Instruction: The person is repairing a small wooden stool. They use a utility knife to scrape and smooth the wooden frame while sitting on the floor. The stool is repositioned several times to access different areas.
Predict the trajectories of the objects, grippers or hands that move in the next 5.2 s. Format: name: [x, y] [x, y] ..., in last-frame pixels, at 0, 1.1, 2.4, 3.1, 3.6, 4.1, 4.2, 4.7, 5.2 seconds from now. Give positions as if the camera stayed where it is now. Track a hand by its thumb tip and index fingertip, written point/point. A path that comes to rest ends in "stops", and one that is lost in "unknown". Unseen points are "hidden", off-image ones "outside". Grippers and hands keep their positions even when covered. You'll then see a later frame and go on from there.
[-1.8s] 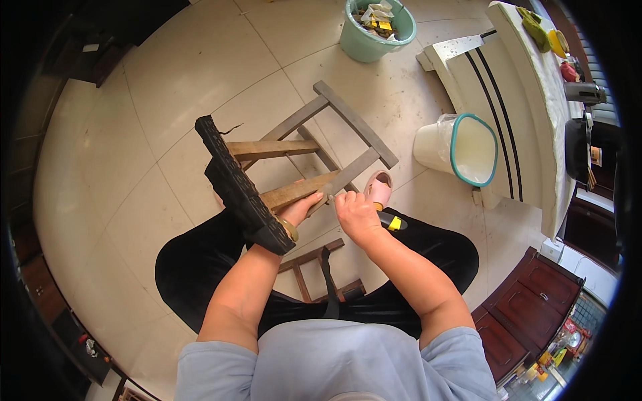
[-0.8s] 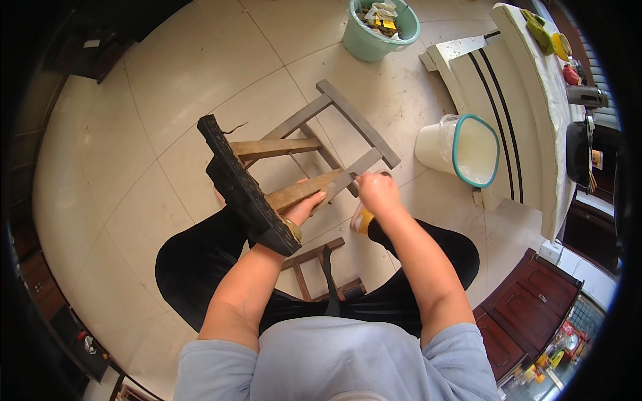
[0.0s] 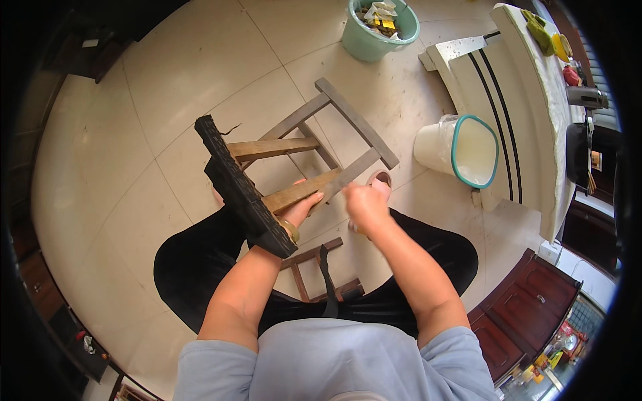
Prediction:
wooden folding stool with black strap seat: [286, 169] [284, 170] [283, 169] [278, 170] [282, 164] [278, 168] [277, 168] [271, 160] [271, 166]
yellow and black utility knife: hidden [329, 196] [366, 166] [360, 169] [370, 211] [349, 207] [348, 205] [343, 196] [338, 191]
left hand: [319, 194]/[309, 182] [318, 196]/[307, 182] [316, 194]/[306, 182] [313, 196]/[304, 183] [312, 191]/[307, 189] [310, 194]/[307, 193] [308, 193]/[303, 191] [298, 182]/[285, 183] [337, 257]/[335, 217]
right hand: [346, 191]/[352, 196] [333, 198]/[340, 203] [356, 175]/[363, 181] [360, 171]/[367, 178] [360, 161]/[359, 174] [352, 162]/[347, 173] [351, 159]/[346, 171] [350, 152]/[345, 165] [348, 154]/[341, 164]

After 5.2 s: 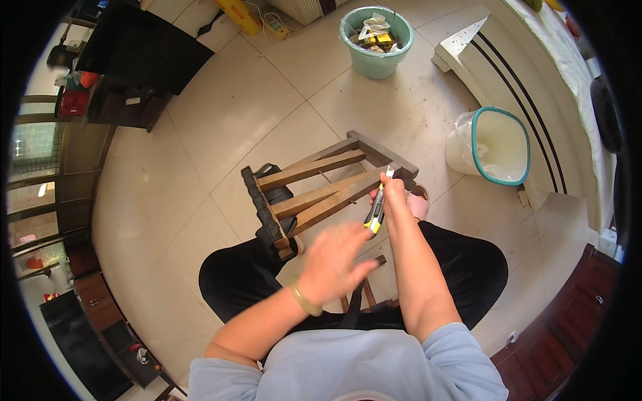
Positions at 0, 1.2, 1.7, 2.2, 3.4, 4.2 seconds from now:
wooden folding stool with black strap seat: [316, 190] [316, 165] [240, 196] [257, 265] [261, 258] [262, 255]
yellow and black utility knife: [378, 206] [370, 210] [349, 249] [351, 284] [363, 240] [332, 267]
left hand: [368, 259]/[363, 225] [335, 179]/[323, 195] [269, 218]/[250, 233] [285, 280]/[279, 288] [320, 289]/[290, 280] [319, 289]/[291, 281]
right hand: [382, 170]/[378, 181] [375, 166]/[372, 176] [340, 188]/[332, 199] [327, 248]/[328, 249] [356, 246]/[362, 239] [343, 270]/[347, 269]

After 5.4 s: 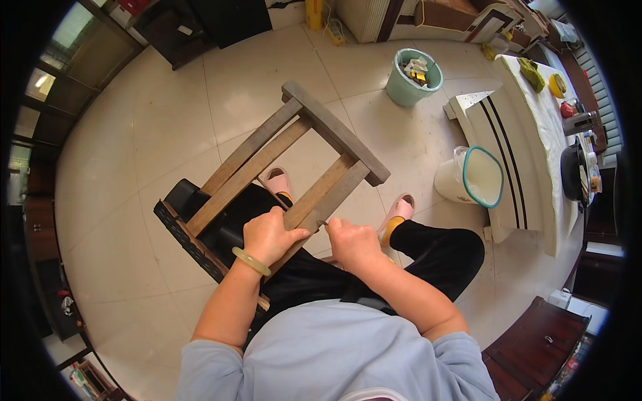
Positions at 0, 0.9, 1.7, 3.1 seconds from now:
yellow and black utility knife: [325, 224] [358, 190] hidden [340, 215]
right hand: [337, 229]/[341, 230] [360, 201]/[366, 203] [346, 227]/[346, 224] [346, 227]/[346, 222]

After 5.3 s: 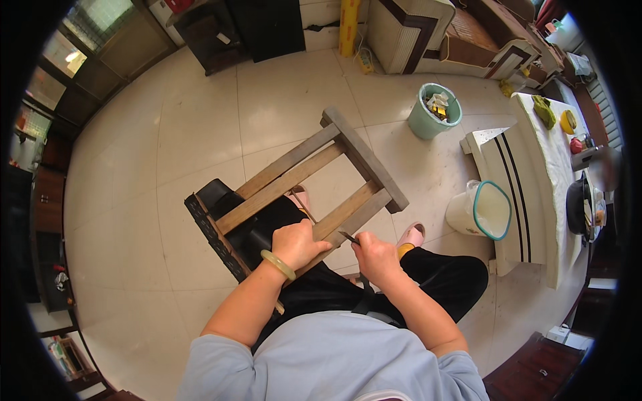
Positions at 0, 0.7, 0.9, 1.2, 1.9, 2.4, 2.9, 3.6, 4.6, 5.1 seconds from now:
wooden folding stool with black strap seat: [293, 203] [297, 201] [296, 201] [294, 201] [288, 201] [288, 200] [289, 201] [293, 199] [304, 198] [313, 203]
yellow and black utility knife: [353, 240] [352, 239] [352, 239] [353, 240] [356, 239] [363, 233] [362, 234] [361, 235] [389, 263] [420, 257]
right hand: [354, 246]/[360, 243] [355, 247]/[363, 246] [355, 248]/[363, 247] [354, 247]/[363, 246] [357, 246]/[364, 244] [366, 241]/[369, 236] [366, 242]/[367, 235] [364, 243]/[367, 239] [399, 232]/[390, 232] [436, 228]/[426, 227]

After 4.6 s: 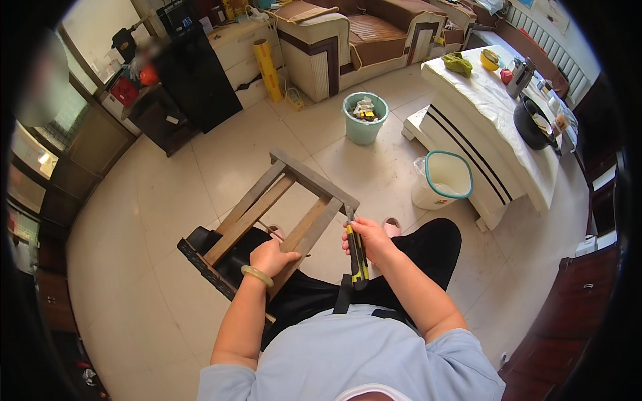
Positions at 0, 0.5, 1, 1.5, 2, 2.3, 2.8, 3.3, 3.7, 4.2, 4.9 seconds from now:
wooden folding stool with black strap seat: [266, 223] [272, 226] [253, 174] [254, 186] [263, 190] [268, 188] [293, 180] stops
yellow and black utility knife: [356, 251] [384, 235] [378, 211] [377, 194] [374, 182] [381, 178] [387, 187] [378, 201] [361, 204] [350, 209] [334, 166]
left hand: [298, 256]/[283, 251] [301, 257]/[285, 252] [276, 205]/[260, 199] [269, 207]/[264, 204] [287, 211]/[284, 209] [293, 210]/[288, 208] [349, 208]/[346, 205] [361, 221]/[359, 216] [358, 229]/[357, 232] [357, 236]/[357, 235] [343, 203]/[347, 202]
right hand: [352, 222]/[346, 225] [387, 207]/[379, 211] [378, 197]/[372, 201] [376, 199]/[371, 204] [375, 202]/[369, 206] [377, 203]/[371, 206] [381, 201]/[375, 204] [382, 197]/[376, 200] [370, 201]/[365, 204] [358, 201]/[354, 206] [343, 189]/[341, 191]

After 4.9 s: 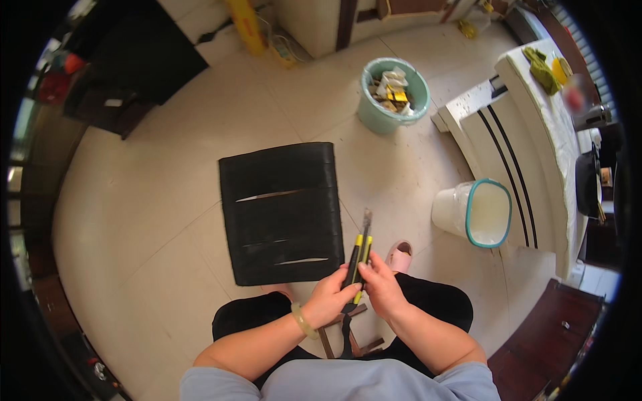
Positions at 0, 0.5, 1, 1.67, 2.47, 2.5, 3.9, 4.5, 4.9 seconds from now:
yellow and black utility knife: [357, 263] [361, 232] [412, 242] [571, 201] [569, 166] [569, 167] [566, 160] stops
left hand: [359, 286]/[364, 276] [362, 262]/[367, 259] [405, 273]/[401, 272] [562, 237]/[543, 240] [551, 170]/[540, 182] [553, 173]/[542, 184] [595, 216]/[584, 222] [516, 304]/[501, 301] outside
right hand: [361, 262]/[355, 251] [370, 252]/[357, 253] [395, 264]/[378, 269] [543, 213]/[538, 225] [549, 178]/[544, 184] [549, 176]/[544, 182] [580, 221]/[572, 221] [564, 247]/[551, 250] [515, 383]/[484, 372]

